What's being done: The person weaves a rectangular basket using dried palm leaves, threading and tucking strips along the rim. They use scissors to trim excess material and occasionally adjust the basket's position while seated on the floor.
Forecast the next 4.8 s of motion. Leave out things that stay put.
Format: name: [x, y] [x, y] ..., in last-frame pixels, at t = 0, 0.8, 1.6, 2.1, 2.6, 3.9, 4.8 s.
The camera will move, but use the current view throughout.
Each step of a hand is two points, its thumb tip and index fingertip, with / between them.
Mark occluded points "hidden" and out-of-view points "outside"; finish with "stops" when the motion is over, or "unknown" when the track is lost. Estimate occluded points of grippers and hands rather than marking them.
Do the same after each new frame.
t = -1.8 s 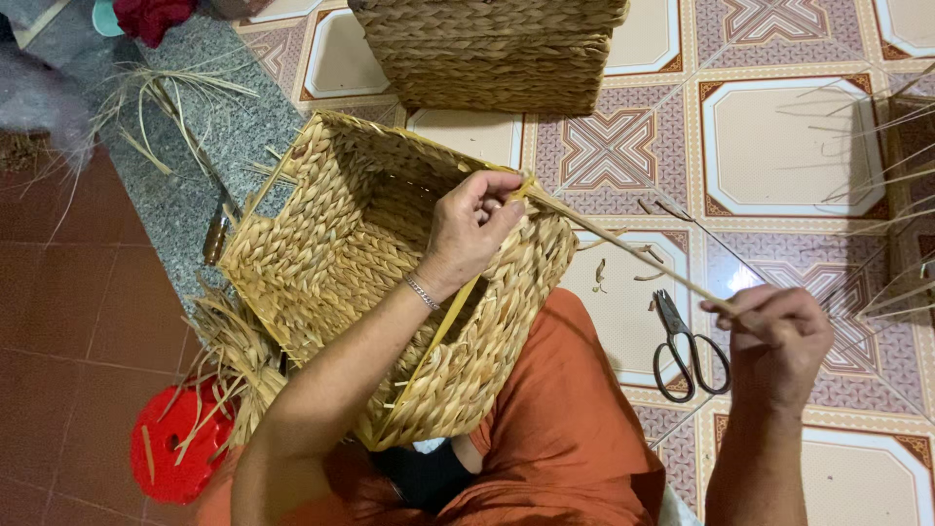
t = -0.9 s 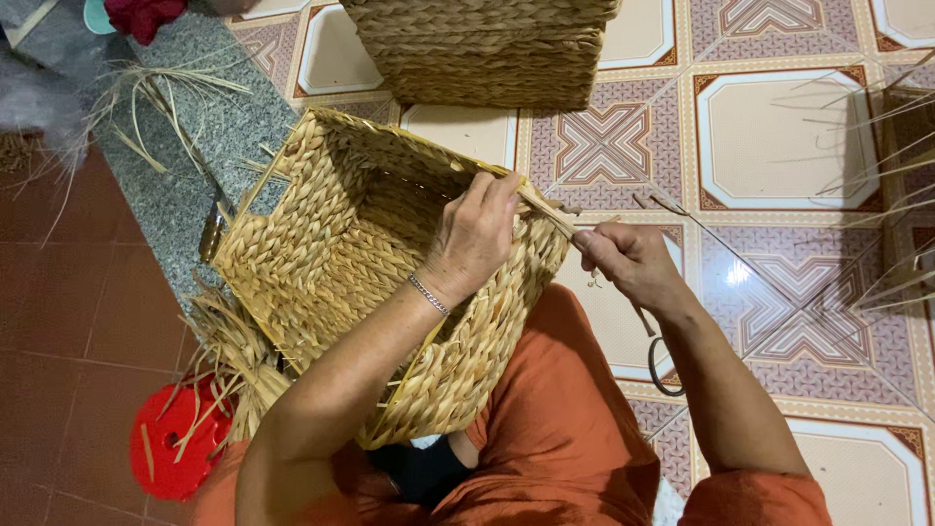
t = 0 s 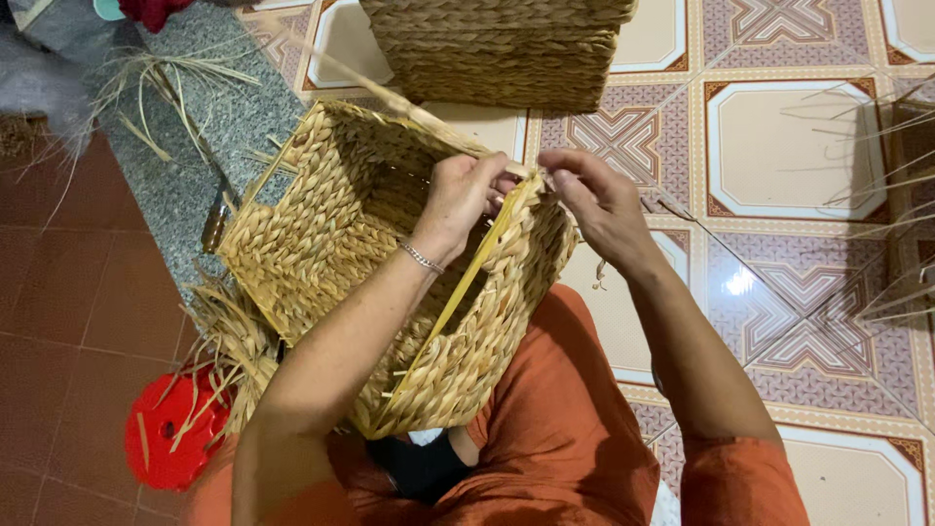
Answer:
dried palm leaf strip: [424, 120] [404, 125] [449, 143] [455, 138] [458, 148] [587, 263] [568, 294]
left hand: [504, 157]/[509, 177] [399, 114]/[392, 115] [500, 187]/[499, 174] [514, 197]/[510, 180] [515, 199]/[508, 182] [515, 192]/[523, 173] [519, 211]/[523, 185]
right hand: [564, 172]/[547, 164] [530, 201]/[537, 180] [531, 198]/[538, 178] [533, 200]/[544, 192] [533, 201]/[543, 193] [639, 317]/[641, 320] [558, 268]/[561, 291]

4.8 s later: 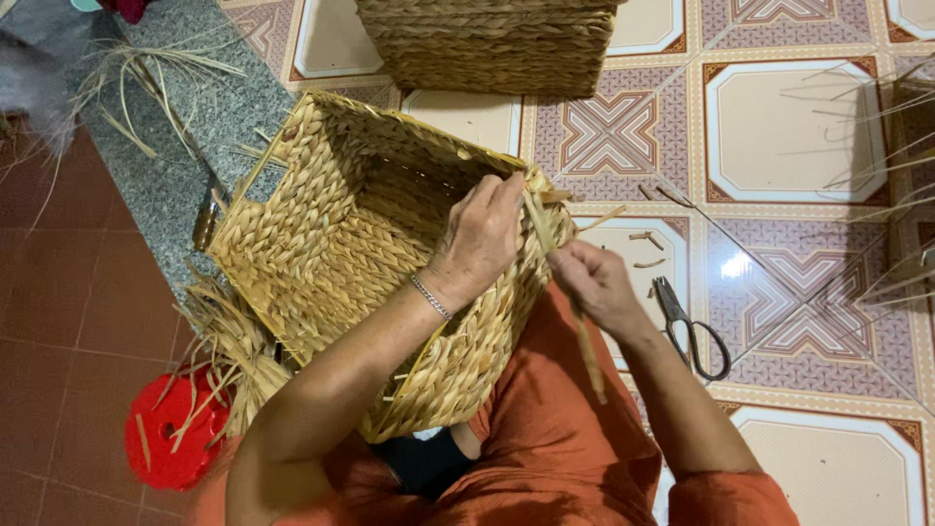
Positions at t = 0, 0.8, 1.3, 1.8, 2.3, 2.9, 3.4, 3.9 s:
dried palm leaf strip: [567, 285] [408, 147] [413, 145] [446, 140] [454, 158] [457, 161] [483, 177] [570, 263]
left hand: [516, 202]/[520, 175] [477, 171]/[461, 144] [422, 152]/[414, 127] [457, 155]/[471, 163] [501, 189]/[502, 168] [504, 190]/[509, 169] [504, 204]/[511, 178] [511, 206]/[517, 175]
right hand: [557, 259]/[560, 282] [532, 170]/[523, 163] [530, 180]/[528, 165] [527, 195]/[534, 161] [527, 196]/[536, 159] [525, 205]/[533, 189] [560, 232]/[563, 235] [614, 313]/[614, 313]

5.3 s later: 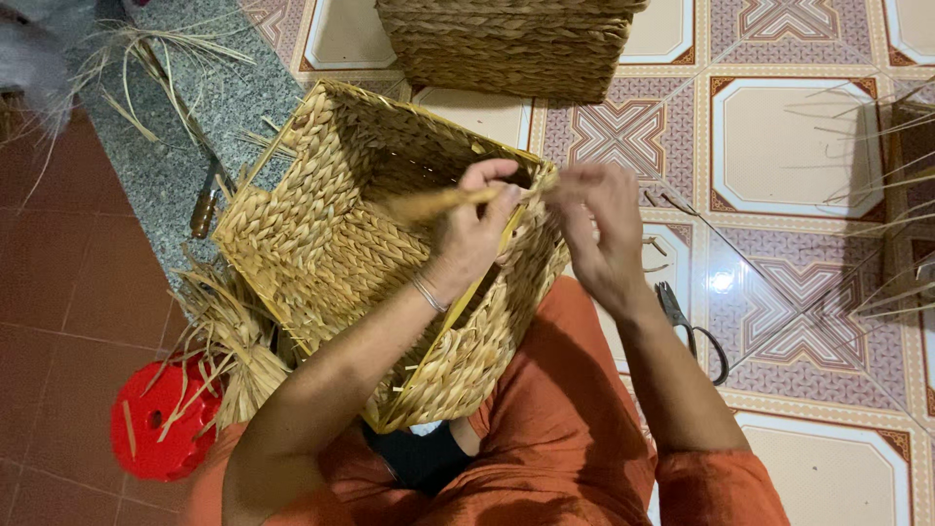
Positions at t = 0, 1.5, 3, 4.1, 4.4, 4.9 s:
dried palm leaf strip: [453, 199] [473, 162] [501, 163] [561, 264] [555, 274] [567, 272]
left hand: [511, 193]/[510, 171] [498, 192]/[496, 176] [511, 190]/[516, 188] [521, 216]/[516, 189] [517, 218]/[513, 218] [512, 226]/[506, 219]
right hand: [568, 209]/[552, 209] [533, 211]/[555, 150] [533, 224]/[546, 224] [544, 249]/[557, 274] [556, 277]/[562, 308] [579, 281]/[577, 309]

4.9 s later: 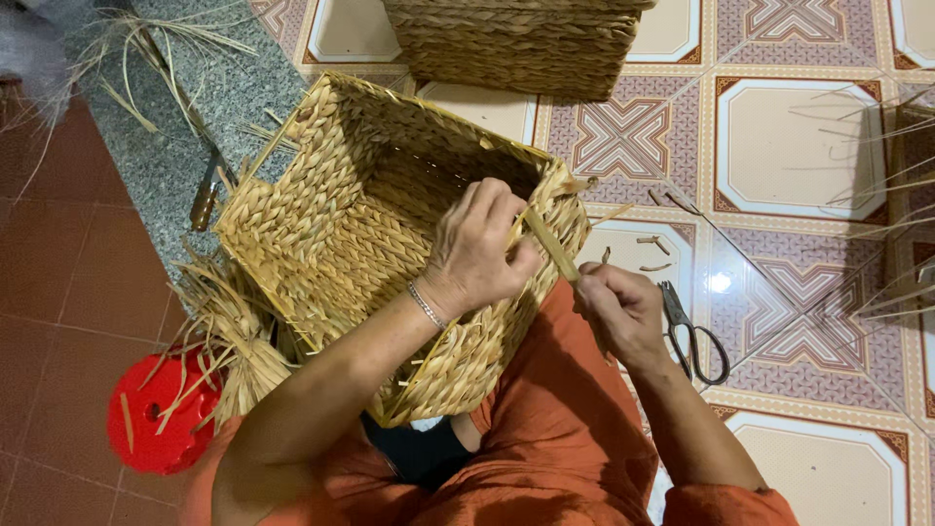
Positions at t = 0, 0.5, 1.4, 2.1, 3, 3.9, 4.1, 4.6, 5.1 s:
dried palm leaf strip: [571, 273] [463, 171] [461, 180] [471, 185] [484, 181] [522, 215] [556, 256] [552, 269] [545, 265]
left hand: [517, 226]/[511, 218] [487, 183]/[480, 171] [445, 193]/[455, 191] [505, 217]/[499, 192] [514, 224]/[512, 198] [504, 208]/[504, 193] [510, 212]/[509, 198] [521, 236]/[522, 195] [511, 240]/[510, 218]
right hand: [583, 282]/[580, 310] [530, 209]/[552, 145] [523, 235]/[568, 143] [523, 231]/[565, 157] [521, 234]/[533, 220] [571, 245]/[580, 252] [598, 291]/[603, 293] [580, 295]/[572, 283] [554, 271]/[566, 305]

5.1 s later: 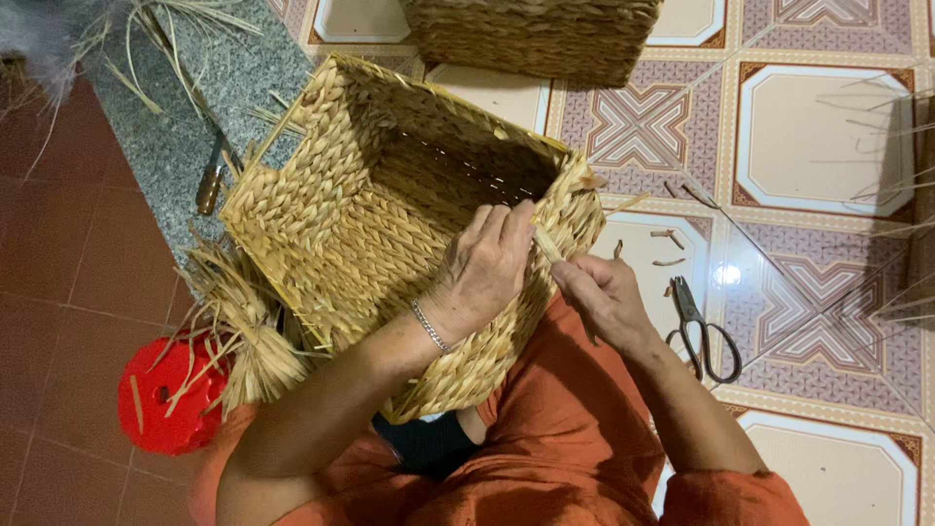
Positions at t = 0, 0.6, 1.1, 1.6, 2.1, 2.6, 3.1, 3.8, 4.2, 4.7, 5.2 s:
open woven basket with yellow rim frame: [409, 234] [407, 234] [403, 233] [410, 232] [416, 226] [414, 232] [421, 233] [430, 227] [426, 227] [419, 232] [408, 229]
dried palm leaf strip: [558, 263] [545, 276] [470, 175] [472, 174] [480, 176] [480, 176] [480, 176] [480, 176] [480, 176] [480, 176] [482, 183]
black metal scissors: [694, 324] [694, 324] [694, 324] [694, 324] [694, 324] [689, 330] [692, 329] [563, 337] [554, 331] [662, 299] [667, 314]
left hand: [524, 236]/[523, 214] [529, 234]/[535, 208] [505, 197]/[503, 179] [503, 190]/[493, 166] [508, 244]/[495, 241] [549, 248]/[539, 255] [495, 286]/[505, 292] [508, 282]/[502, 280] [504, 282]/[500, 284] [415, 205]/[406, 192] [454, 172]/[460, 155]
right hand: [566, 268]/[577, 303] [562, 263]/[555, 285] [557, 217]/[568, 155] [524, 261]/[538, 268] [589, 269]/[588, 273] [684, 339]/[699, 325] [696, 341]/[712, 330] [586, 319]/[512, 336] [571, 305]/[518, 348] [639, 316]/[671, 281] [666, 318]/[675, 298]

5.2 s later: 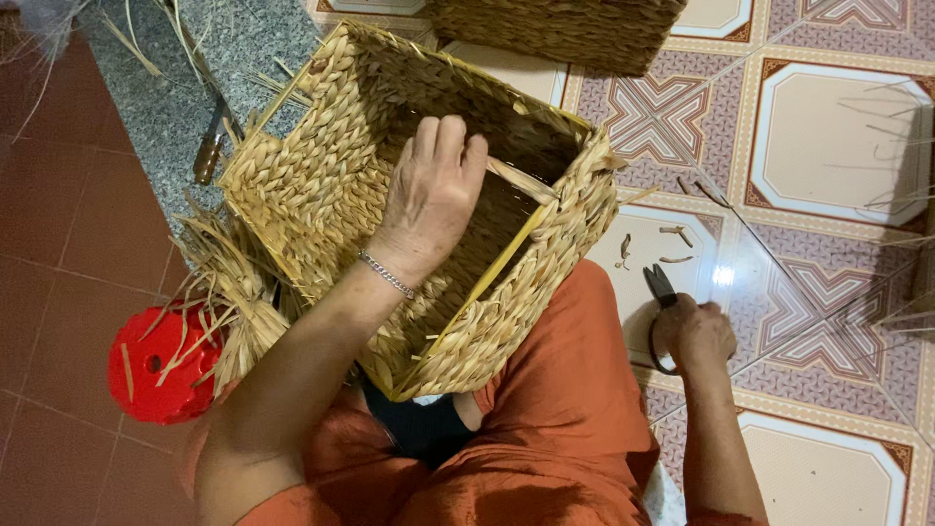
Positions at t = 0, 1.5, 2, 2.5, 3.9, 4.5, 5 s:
dried palm leaf strip: [494, 165] [508, 186] [511, 186] [544, 203] [554, 262] [487, 208] [499, 209]
left hand: [465, 152]/[473, 134] [530, 211]/[528, 188] [530, 208]/[534, 183] [527, 205]/[537, 186] [540, 229]/[541, 206] [503, 209]/[503, 183] [489, 205]/[490, 191]
right hand: [669, 312]/[678, 293] [552, 223]/[599, 158] [549, 223]/[565, 212] [581, 237]/[591, 237] [554, 280]/[557, 301] [555, 235]/[560, 230] [552, 221]/[561, 229]

